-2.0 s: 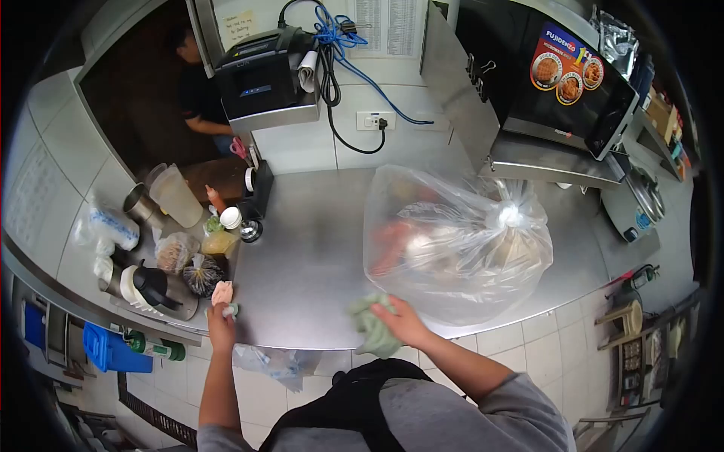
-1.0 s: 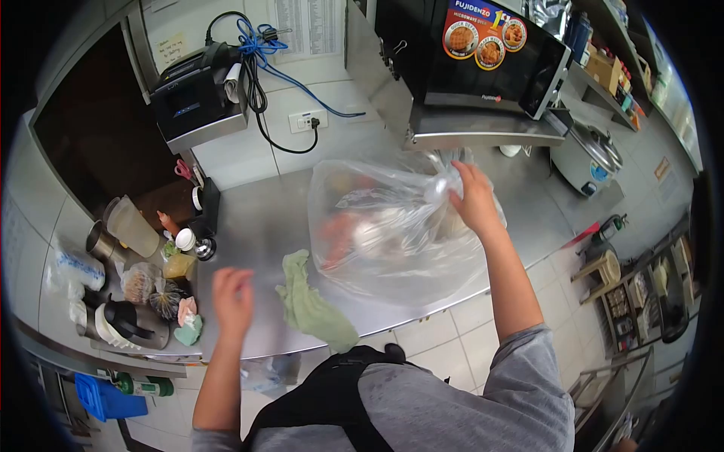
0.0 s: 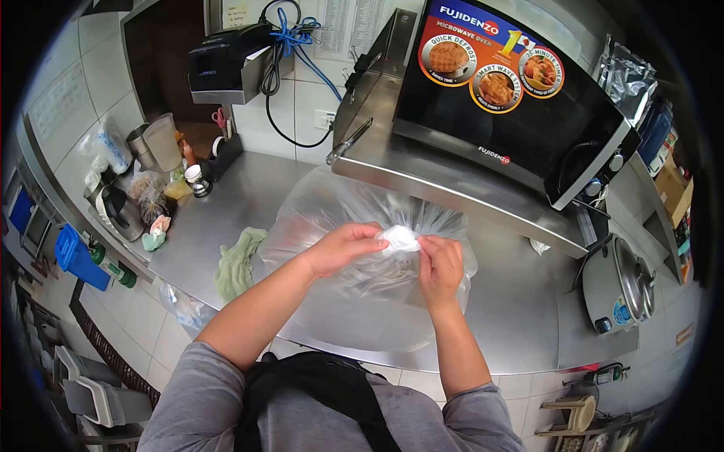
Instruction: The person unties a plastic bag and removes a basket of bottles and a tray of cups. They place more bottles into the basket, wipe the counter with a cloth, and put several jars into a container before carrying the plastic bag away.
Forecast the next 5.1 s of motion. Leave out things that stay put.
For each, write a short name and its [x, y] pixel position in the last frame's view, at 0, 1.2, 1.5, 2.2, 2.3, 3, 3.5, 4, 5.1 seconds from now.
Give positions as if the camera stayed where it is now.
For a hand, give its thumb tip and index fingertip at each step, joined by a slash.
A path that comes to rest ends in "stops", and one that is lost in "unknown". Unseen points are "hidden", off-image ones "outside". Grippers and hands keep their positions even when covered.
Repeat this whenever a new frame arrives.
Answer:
large clear plastic bag: [368, 260] [376, 269] [364, 262] [341, 261] [328, 260] [360, 274] [369, 286] [373, 291] [378, 274]
white basket of squeeze bottles: hidden hidden hidden hidden hidden [392, 272] [392, 272] [391, 283] [405, 312]
left hand: [384, 241]/[391, 244] [378, 271]/[391, 240] [354, 263]/[357, 240] [192, 229]/[193, 220] [189, 227]/[193, 210] [230, 269]/[231, 251] [303, 325]/[321, 307] [364, 256]/[364, 255] [355, 317]/[355, 309]
right hand: [418, 246]/[422, 237] [433, 281]/[456, 259] [488, 276]/[504, 260] [415, 338]/[422, 316] [411, 363]/[428, 342] [450, 364]/[457, 344] [470, 225]/[489, 215] [410, 342]/[423, 331] [474, 302]/[472, 293]

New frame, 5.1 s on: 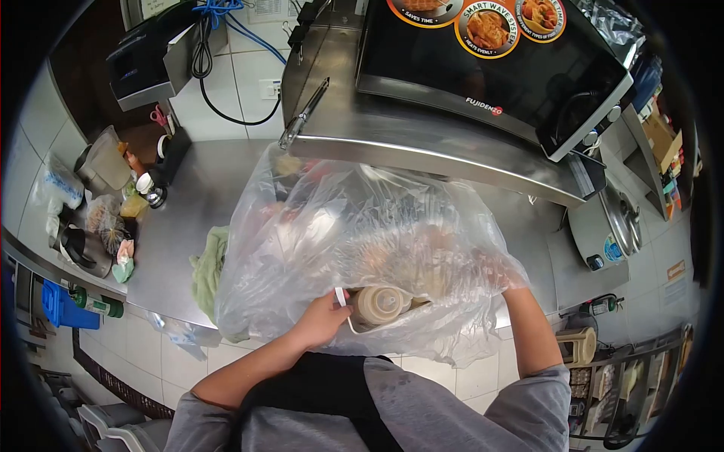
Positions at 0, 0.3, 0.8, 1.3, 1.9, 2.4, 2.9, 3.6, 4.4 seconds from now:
white basket of squeeze bottles: [402, 288] [406, 286] [404, 283] [395, 314] [189, 378] [141, 326] [154, 235] [185, 211] [226, 152]
left hand: [350, 306]/[347, 296] [351, 304]/[347, 292] [350, 290]/[353, 284] [309, 337]/[319, 332] [126, 392]/[138, 384] [105, 357]/[113, 352] [125, 289]/[135, 286] [139, 215]/[145, 201] [192, 148]/[193, 140]
right hand: [471, 263]/[466, 253] [465, 292]/[467, 277] [457, 257]/[454, 246] [494, 279]/[480, 277] [219, 375]/[236, 387] [139, 286]/[153, 295] [149, 172]/[158, 178] [162, 221]/[174, 206] [216, 325]/[213, 311]

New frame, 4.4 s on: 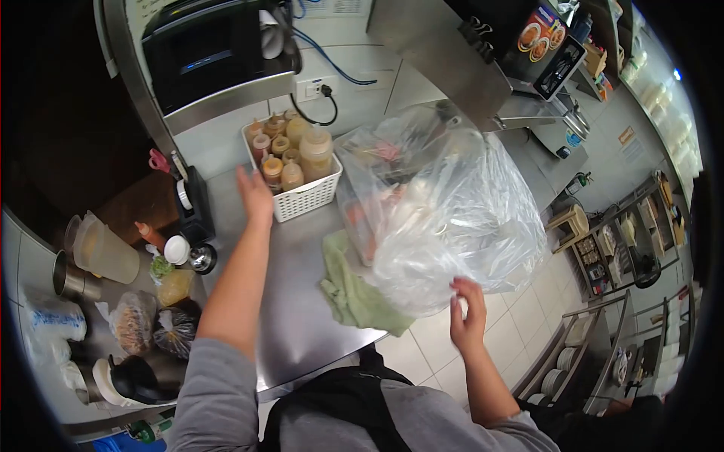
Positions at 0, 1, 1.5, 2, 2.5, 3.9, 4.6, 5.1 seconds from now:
large clear plastic bag: [443, 209] [443, 213] [434, 192] stops
bunch of three orange sauce bottles: [364, 220] [371, 219] [375, 218] [371, 222] [383, 208] [233, 170] [228, 161] [227, 161]
left hand: [255, 171]/[244, 165] [410, 231]/[410, 225] [404, 237]/[379, 209] [390, 233]/[373, 234] [398, 227]/[395, 223] [235, 179]/[228, 174] [213, 168]/[196, 159] [145, 209]/[115, 220]
right hand: [456, 296]/[454, 283] [411, 194]/[398, 188] [406, 181]/[400, 174] [403, 187]/[399, 178] [408, 200]/[402, 192] [226, 161]/[224, 158] [212, 148]/[209, 144] [207, 144]/[205, 137]

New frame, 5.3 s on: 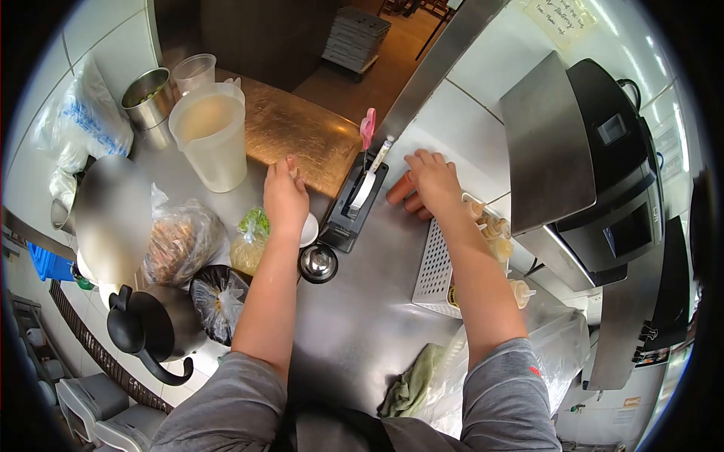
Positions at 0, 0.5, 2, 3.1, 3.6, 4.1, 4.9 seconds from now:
large clear plastic bag: [543, 367] [543, 367] [504, 398] [486, 373] [486, 377] [496, 367] [496, 367]
clear tray of white cups: hidden hidden hidden [474, 372] [482, 392] [506, 418] [318, 410]
bunch of three orange sauce bottles: [409, 197] [426, 199] stops
small orange sauce bottle: [292, 172] [415, 177] [399, 175] stops
left hand: [297, 176]/[292, 157] [411, 178]/[415, 159] outside [461, 371]/[458, 355] [464, 388]/[484, 381] [507, 408]/[501, 394] [264, 431]/[238, 396]
right hand: [418, 167]/[415, 160] [439, 171]/[447, 163] [504, 437]/[514, 421] [504, 383]/[498, 380] [503, 416]/[499, 411] [523, 436]/[520, 430] [370, 380]/[370, 369]

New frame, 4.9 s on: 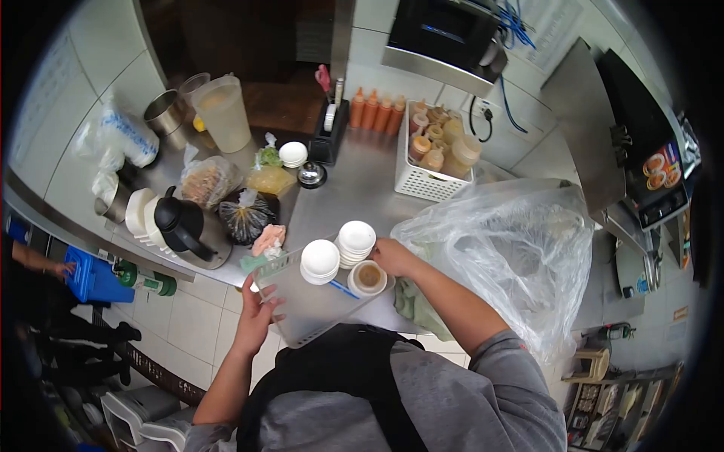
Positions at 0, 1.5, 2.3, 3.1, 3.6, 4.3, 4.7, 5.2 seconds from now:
large clear plastic bag: [503, 260] [503, 260] [499, 263] [497, 253] [529, 264] [555, 285] [553, 275] [548, 272]
clear tray of white cups: [322, 280] [363, 147] stops
steel pot with utensils: hidden hidden hidden hidden [536, 259] [351, 247] [348, 212] [348, 212]
left hand: [272, 297]/[251, 270] [349, 180]/[326, 179] [492, 277]/[505, 271] [518, 232]/[515, 220] [552, 210]/[550, 184] [497, 252]/[510, 220] [487, 322]/[491, 313] [494, 211]/[486, 206]
right hand: [367, 252]/[367, 246] [456, 169]/[461, 165] [553, 214]/[567, 188] [558, 238]/[572, 225] [541, 284]/[546, 277] [369, 273]/[372, 262] [449, 288]/[447, 271] [565, 265]/[594, 241]

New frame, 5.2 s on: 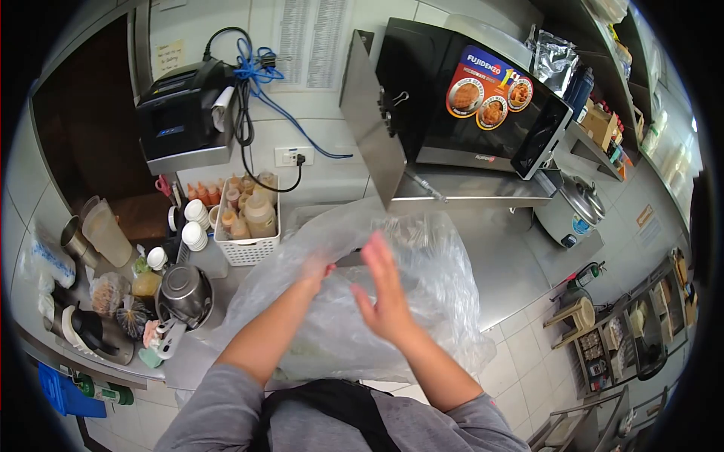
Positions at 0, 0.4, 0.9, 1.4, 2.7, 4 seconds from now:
large clear plastic bag: [368, 294] [368, 293] [374, 284] [360, 282] [440, 321] [440, 321]
light green cleaning cloth: [294, 362] [294, 362] [294, 362] [294, 362] [294, 362] [323, 364]
clear container with jars: [328, 220] [328, 220] [329, 227] [349, 249] [385, 298] [369, 303]
left hand: [328, 250]/[326, 247] [294, 270]/[286, 263] [300, 228]/[298, 237] [318, 270]/[319, 265] [328, 328]/[320, 322] [299, 369]/[300, 353]
right hand: [356, 284]/[366, 243] [394, 341]/[392, 327] [376, 350]/[365, 339] [330, 366]/[309, 354] [442, 229]/[441, 229] [355, 365]/[346, 340]

